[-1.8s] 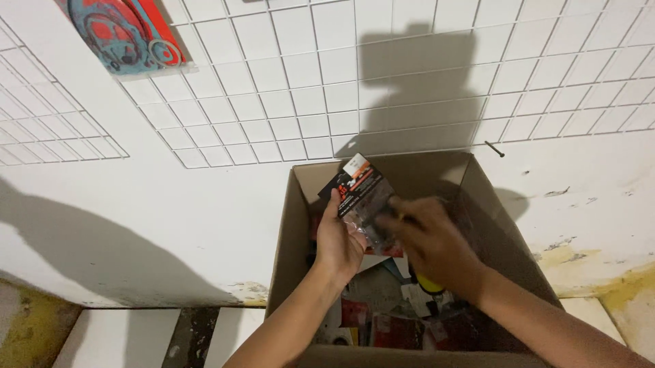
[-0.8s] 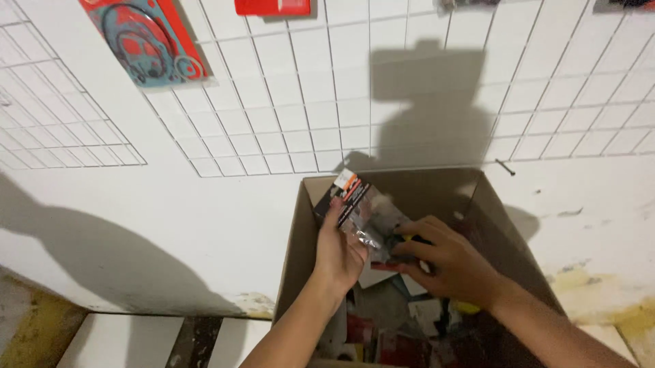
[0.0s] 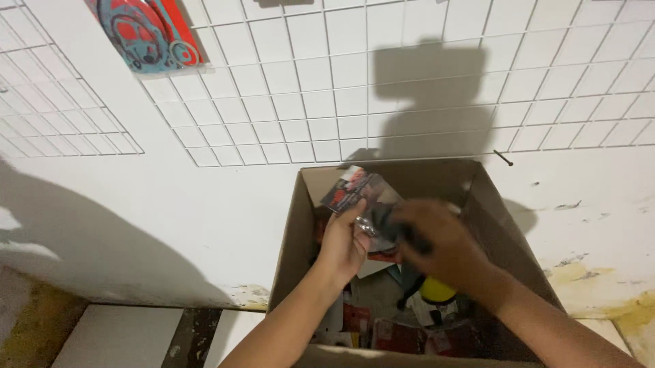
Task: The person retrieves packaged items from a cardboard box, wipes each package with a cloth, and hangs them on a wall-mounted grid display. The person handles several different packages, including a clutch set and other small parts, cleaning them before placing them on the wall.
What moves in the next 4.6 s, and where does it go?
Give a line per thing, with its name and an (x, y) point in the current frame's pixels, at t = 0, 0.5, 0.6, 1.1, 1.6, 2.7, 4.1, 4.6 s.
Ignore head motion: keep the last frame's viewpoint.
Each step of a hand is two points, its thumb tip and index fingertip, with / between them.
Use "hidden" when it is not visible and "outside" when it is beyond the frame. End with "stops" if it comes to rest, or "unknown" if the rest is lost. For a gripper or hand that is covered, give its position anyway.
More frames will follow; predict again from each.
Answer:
clear clutch parts packet with black header: (362, 204) (365, 207) (367, 207) (378, 209) (386, 213) (390, 211) (392, 220) (383, 209)
yellow and gray cloth: (420, 261) (413, 271) (413, 256) (416, 255) (432, 237) (423, 245) (426, 239) (419, 273)
left hand: (368, 195)/(366, 191) (358, 206)/(375, 200) (361, 211)/(380, 208) (368, 201)/(387, 203) (381, 226)/(394, 223) (354, 209)/(407, 197) (374, 212)/(382, 202) (369, 208)/(376, 193)
right hand: (400, 239)/(392, 215) (394, 256)/(381, 238) (412, 227)/(400, 204) (406, 226)/(394, 206) (424, 206)/(418, 189) (400, 244)/(401, 214) (416, 216)/(411, 192) (397, 239)/(391, 209)

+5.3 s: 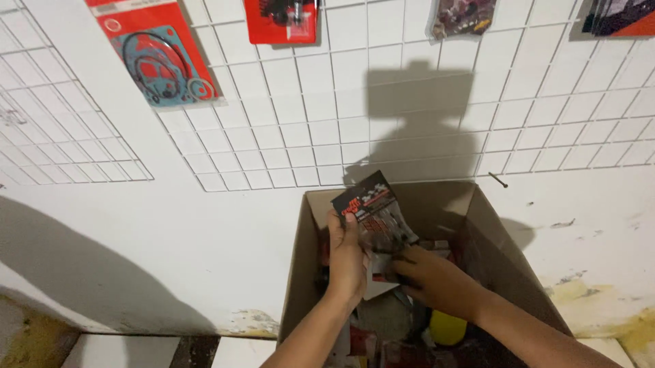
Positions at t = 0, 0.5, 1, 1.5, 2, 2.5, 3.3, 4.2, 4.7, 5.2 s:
clear clutch parts packet with black header: (375, 217) (374, 220) (373, 214) (380, 222) (376, 220) (371, 224) (388, 221) (387, 227) (399, 225) (396, 234)
yellow and gray cloth: (438, 312) (413, 289) (422, 282) (425, 276) (395, 262) (417, 285) (397, 251) (437, 277) (429, 291) (430, 281)
left hand: (349, 215)/(359, 201) (353, 219)/(363, 206) (349, 215)/(359, 206) (357, 216)/(366, 205) (354, 218)/(363, 209) (345, 219)/(353, 212) (370, 221)/(380, 206) (369, 222)/(384, 211) (385, 240)/(391, 214) (390, 234)/(389, 214)
right hand: (407, 292)/(392, 274) (404, 272)/(391, 245) (408, 256)/(403, 228) (411, 243)/(405, 220) (394, 288)/(380, 270) (402, 282)/(392, 270) (395, 274)/(391, 255) (428, 248)/(423, 228) (399, 256)/(388, 235) (418, 230)/(423, 198)

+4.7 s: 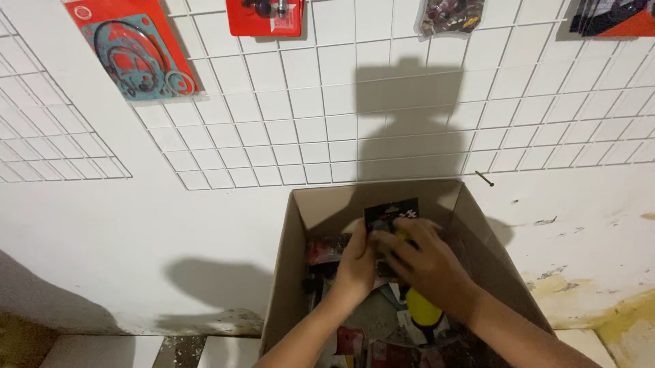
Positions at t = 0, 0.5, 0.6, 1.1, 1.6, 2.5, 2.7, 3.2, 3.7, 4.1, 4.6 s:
clear clutch parts packet with black header: (389, 225) (386, 234) (389, 235) (394, 244) (386, 222) (391, 235) (384, 223) (377, 220) (371, 219) (350, 211) (356, 210)
yellow and gray cloth: (420, 291) (421, 282) (424, 284) (435, 280) (413, 278) (432, 253) (398, 251) (408, 278) (422, 271) (427, 260) (413, 288)
left hand: (374, 240)/(381, 213) (379, 234)/(379, 213) (386, 245)/(387, 214) (381, 242)/(380, 210) (374, 240)/(372, 207) (377, 234)/(378, 214) (371, 229)/(377, 211) (363, 227)/(367, 205) (354, 222)/(363, 209) (326, 218)/(328, 209) (334, 217)/(332, 205)
right hand: (389, 257)/(378, 235) (408, 230)/(413, 197) (400, 244)/(393, 215) (408, 234)/(404, 208) (381, 272)/(385, 222) (416, 227)/(410, 197) (395, 256)/(384, 229) (389, 275)/(379, 236) (404, 254)/(398, 221) (419, 224)/(419, 199) (392, 249)/(403, 249)

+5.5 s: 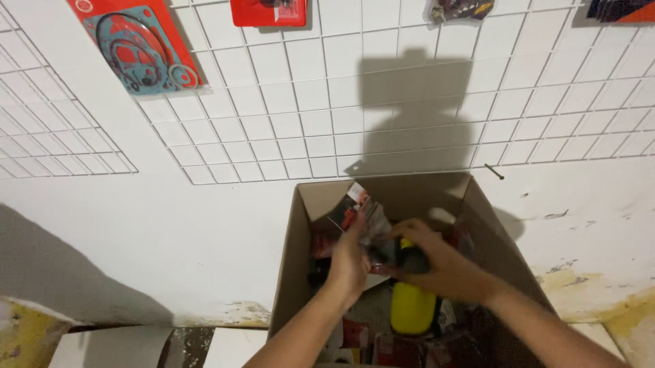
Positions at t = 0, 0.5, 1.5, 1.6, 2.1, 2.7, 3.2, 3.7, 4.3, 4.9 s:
clear clutch parts packet with black header: (361, 219) (366, 215) (342, 218) (348, 228) (385, 225) (387, 11) outside hidden hidden outside
yellow and gray cloth: (411, 286) (395, 249) (430, 321) (409, 236) stops
left hand: (360, 218)/(380, 210) (354, 211)/(379, 205) (339, 215)/(360, 195) (349, 224)/(359, 215) (377, 211)/(353, 186) outside unknown
right hand: (393, 279)/(383, 239) (403, 274)/(374, 242) (404, 308)/(384, 254) (394, 273)/(402, 257) (408, 235)/(402, 218) outside unknown

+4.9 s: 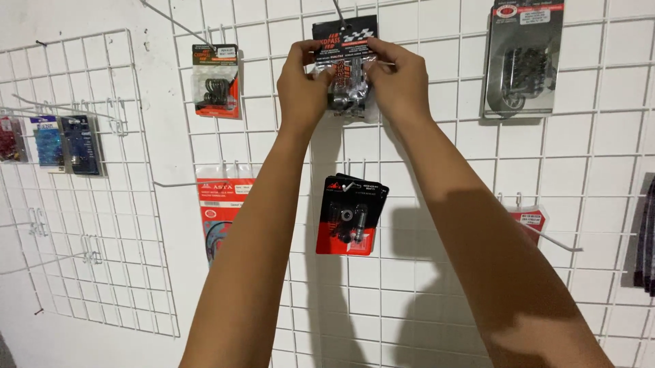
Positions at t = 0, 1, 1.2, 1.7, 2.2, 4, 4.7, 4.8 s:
left hand: (329, 73)/(318, 44) (358, 366)/(353, 344) outside outside outside outside outside outside
right hand: (371, 70)/(370, 43) (445, 335)/(439, 307) outside outside outside outside outside outside

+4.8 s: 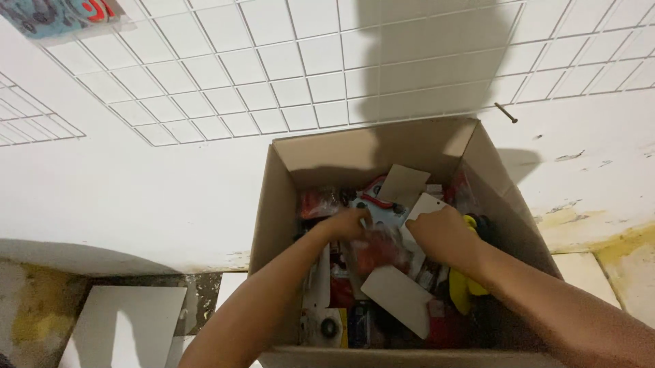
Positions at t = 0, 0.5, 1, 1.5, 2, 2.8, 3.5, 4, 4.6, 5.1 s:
yellow and gray cloth: (467, 274) (457, 298) (452, 283) (398, 291) (420, 244) (424, 246) (354, 313) (374, 303) (364, 316) (398, 268)
clear packet of red parts with red header: (377, 250) (366, 217) (358, 193) (358, 204) (363, 154) (364, 181) (367, 178) (381, 213) (367, 186) (361, 178)
white-backed card package: (397, 300) (396, 291) (400, 250) (400, 256) (400, 266) stops
left hand: (365, 240)/(370, 228) (354, 206)/(359, 194) (362, 174)/(355, 170) (384, 160)/(377, 153) (350, 147)/(352, 145) (347, 175)/(357, 165) (358, 191)/(358, 165) (377, 204)/(376, 173) (362, 189)/(359, 163) (342, 180)/(345, 159)
right hand: (427, 234)/(421, 231) (419, 285)/(411, 267) (422, 223)/(428, 227) (379, 193)/(386, 183) (402, 173)/(430, 155) (420, 166)/(441, 129) (382, 205)/(384, 199) (402, 193)/(386, 188) (386, 206)/(377, 179) (412, 190)/(405, 154)

